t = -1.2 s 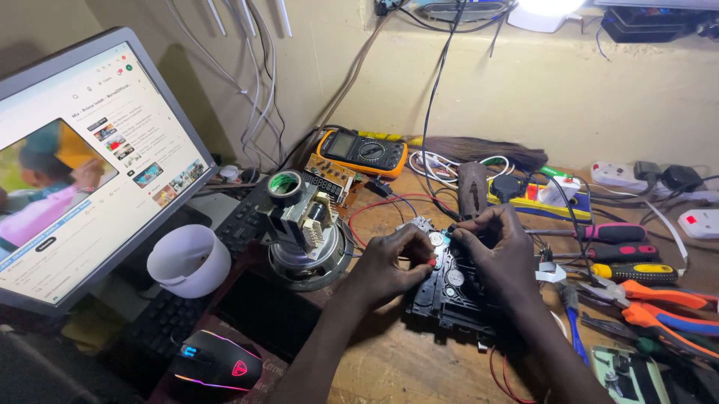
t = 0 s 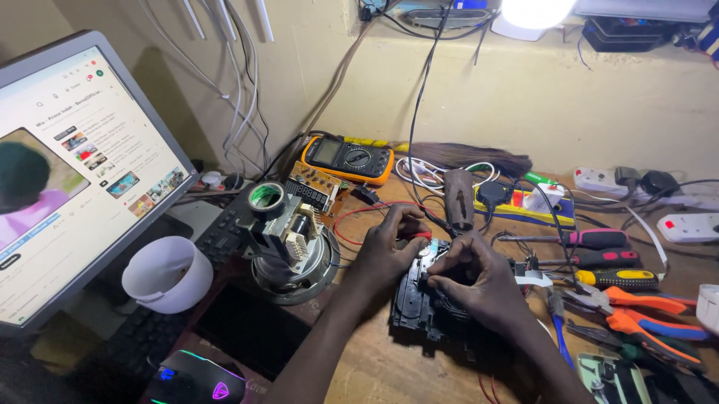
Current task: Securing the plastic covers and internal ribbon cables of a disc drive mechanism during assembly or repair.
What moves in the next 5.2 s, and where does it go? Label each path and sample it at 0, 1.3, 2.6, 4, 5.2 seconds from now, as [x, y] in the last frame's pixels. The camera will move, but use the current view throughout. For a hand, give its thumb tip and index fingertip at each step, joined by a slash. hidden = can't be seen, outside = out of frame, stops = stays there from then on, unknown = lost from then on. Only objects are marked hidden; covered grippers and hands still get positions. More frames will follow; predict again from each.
black test clip with black lead: [433, 272] [431, 268] [435, 266] [434, 261] [447, 245]
right hand: [431, 283]/[451, 263] [433, 276]/[455, 255] [438, 276]/[454, 252] [436, 270]/[456, 252] [450, 248]/[459, 235]

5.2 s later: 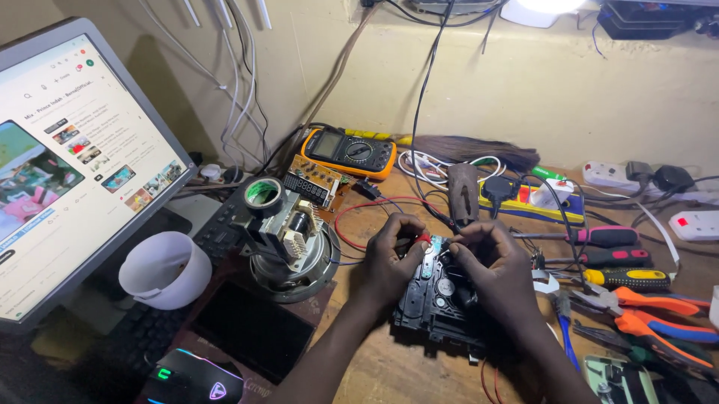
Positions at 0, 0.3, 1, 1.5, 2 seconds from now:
black test clip with black lead: [452, 244] [451, 243] [465, 231] [458, 230] [458, 228]
left hand: [425, 244]/[421, 229] [426, 253]/[424, 236] [426, 261]/[422, 246] [427, 252]/[428, 240] [422, 251]/[424, 245]
right hand: [454, 246]/[464, 234] [453, 248]/[466, 232] [483, 232]/[472, 218] [468, 239]/[468, 222] [465, 238]/[464, 222]

